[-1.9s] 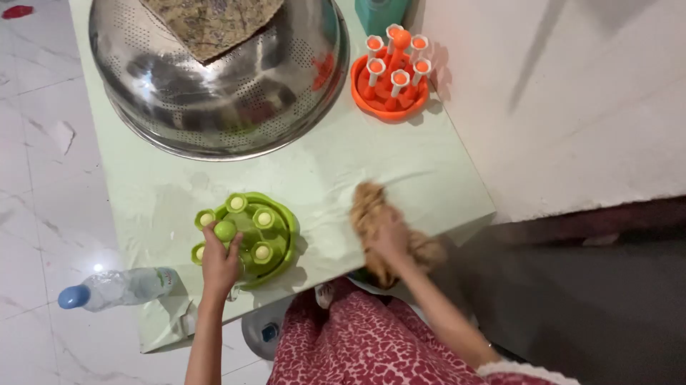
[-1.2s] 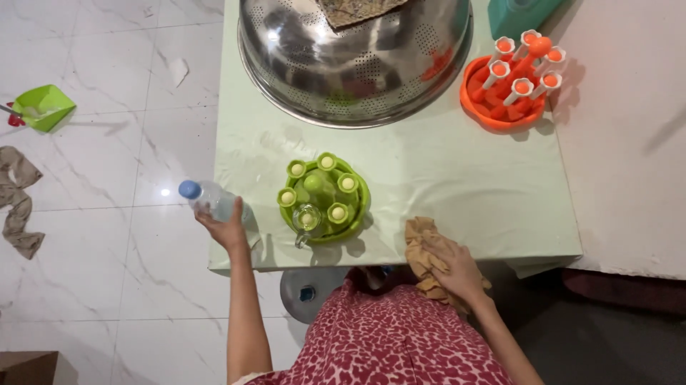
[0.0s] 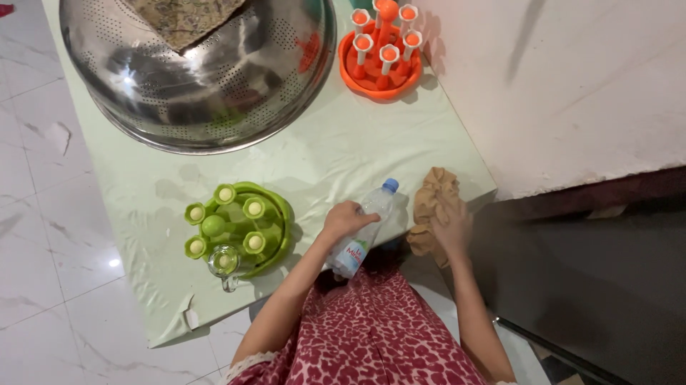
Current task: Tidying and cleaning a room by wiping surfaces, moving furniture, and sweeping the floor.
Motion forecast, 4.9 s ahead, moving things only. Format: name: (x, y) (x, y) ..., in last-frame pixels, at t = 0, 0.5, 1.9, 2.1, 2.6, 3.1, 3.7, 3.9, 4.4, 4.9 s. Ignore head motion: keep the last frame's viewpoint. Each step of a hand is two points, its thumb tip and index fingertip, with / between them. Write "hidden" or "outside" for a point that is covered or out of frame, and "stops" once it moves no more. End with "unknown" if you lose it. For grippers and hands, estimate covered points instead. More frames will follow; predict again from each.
tan wiping cloth: (433, 210) (434, 211) (429, 184) (429, 167) (410, 192) (368, 159) (434, 150) (408, 178) (416, 193) (373, 221)
clear bottle with blue cap: (362, 230) (353, 229) (303, 265) (298, 276) (298, 270) (285, 292) (285, 282) (282, 282) (290, 271) (274, 271)
left hand: (379, 219)/(361, 221) (364, 234)/(346, 224) (316, 275)/(290, 255) (312, 288)/(286, 269) (311, 279)/(284, 262) (300, 302)/(271, 286) (298, 293)/(269, 273) (298, 294)/(269, 274) (301, 284)/(275, 259) (286, 282)/(264, 257)
right hand: (431, 216)/(437, 191) (433, 215)/(436, 192) (428, 162)/(433, 151) (409, 140)/(416, 126) (390, 196)/(384, 187) (317, 168)/(303, 152) (420, 142)/(420, 119) (376, 176)/(379, 167) (411, 188)/(411, 177) (316, 248)/(306, 227)

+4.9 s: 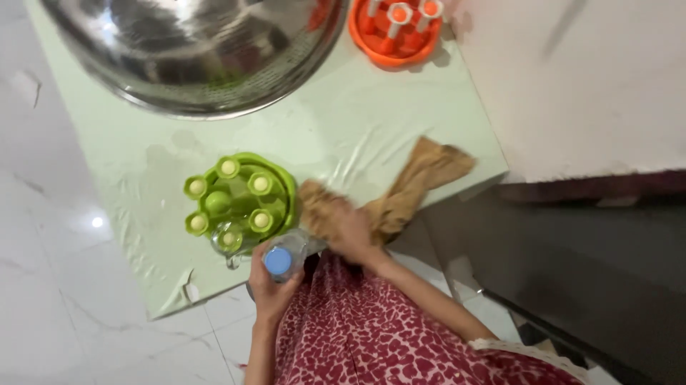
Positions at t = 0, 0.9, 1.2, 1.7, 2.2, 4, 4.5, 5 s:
tan wiping cloth: (386, 203) (432, 232) (457, 200) (466, 163) (467, 164) (423, 112) (471, 205) (441, 136)
orange cup rack: (394, 26) (394, 26) (394, 26) (394, 26) (404, 38) hidden hidden (202, 321)
clear bottle with blue cap: (285, 256) (318, 180) (329, 183) stops
left hand: (297, 267)/(274, 241) (339, 193)/(299, 165) (344, 165)/(315, 136) (442, 15)/outside (429, 2)/outside unknown
right hand: (325, 229)/(315, 207) (445, 221)/(453, 209) (485, 179)/(491, 159) (464, 143)/(498, 123) (464, 146)/(492, 131) (429, 66)/(453, 44) (476, 193)/(501, 167) (425, 105)/(439, 83)

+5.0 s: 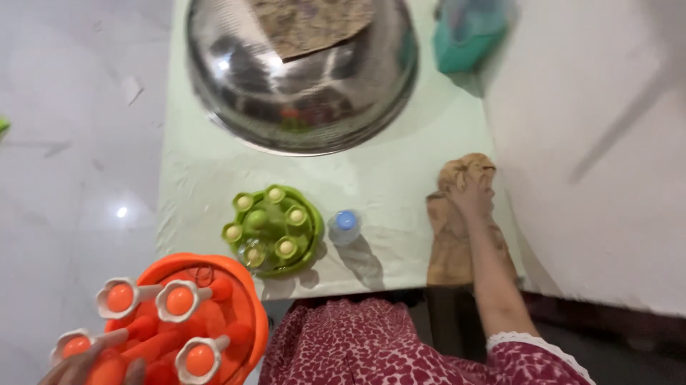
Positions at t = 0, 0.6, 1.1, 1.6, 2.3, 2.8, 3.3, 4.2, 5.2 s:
tan wiping cloth: (459, 219) (438, 265) (431, 230) (444, 240) (444, 240) (444, 240) (444, 240) hidden hidden
green cup rack: (274, 229) (274, 229) (274, 229) (274, 229) (274, 229) (275, 228) (283, 253) outside outside
orange cup rack: (182, 323) (176, 342) (185, 373) outside outside (250, 360) outside outside outside
clear glass mug: (253, 255) (253, 255) (253, 255) (253, 255) (269, 233) (268, 217) (304, 332) outside outside
left hand: (88, 372)/(63, 357) (153, 371)/(133, 366) (161, 370)/(148, 361) outside/(159, 372) (228, 306)/(229, 271) (265, 277)/(247, 246) (274, 329)/(275, 310) outside outside
right hand: (449, 186)/(466, 171) (379, 280)/(370, 262) (409, 240)/(413, 220) (252, 275)/(223, 243) (266, 242)/(267, 215) (278, 209)/(266, 209) (333, 335)/(303, 302) outside outside

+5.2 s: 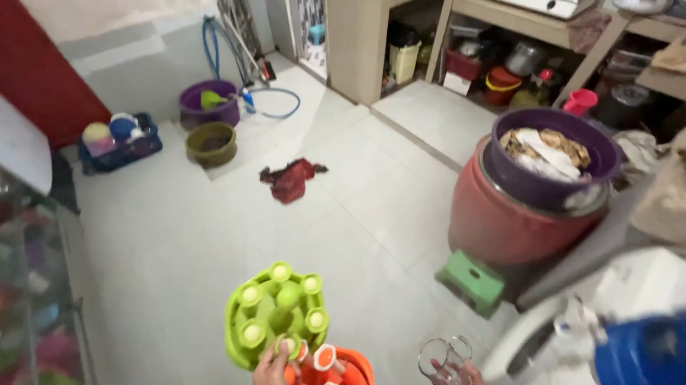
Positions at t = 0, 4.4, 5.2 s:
green cup rack: (277, 315) outside hidden
orange cup rack: (332, 369) outside hidden
clear glass mug: (442, 359) (369, 7) (273, 28)
left hand: (284, 341)/(290, 333) outside (273, 50)/(270, 53)
right hand: (468, 353)/(446, 343) (375, 0)/(372, 10) (270, 21)/(272, 31)

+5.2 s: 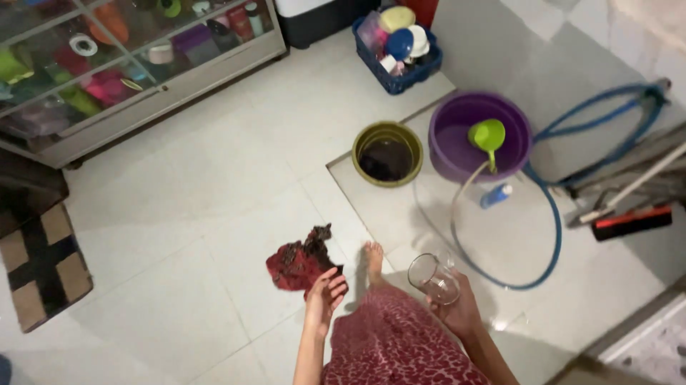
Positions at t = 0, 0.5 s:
clear glass mug: (434, 278) (413, 122)
left hand: (325, 278)/(335, 268) (295, 169)/(302, 165)
right hand: (455, 270)/(431, 272) (430, 113)/(413, 122)

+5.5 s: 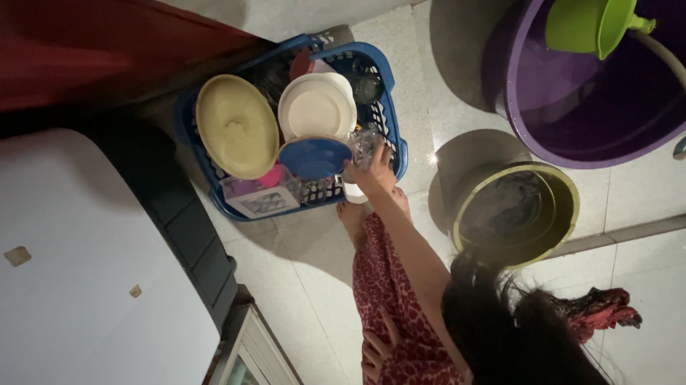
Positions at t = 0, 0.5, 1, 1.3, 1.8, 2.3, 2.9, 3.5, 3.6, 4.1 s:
right hand: (345, 163)/(381, 136) (352, 163)/(393, 137) (423, 207)/(456, 192) (469, 276)/(490, 257) outside outside outside outside outside outside

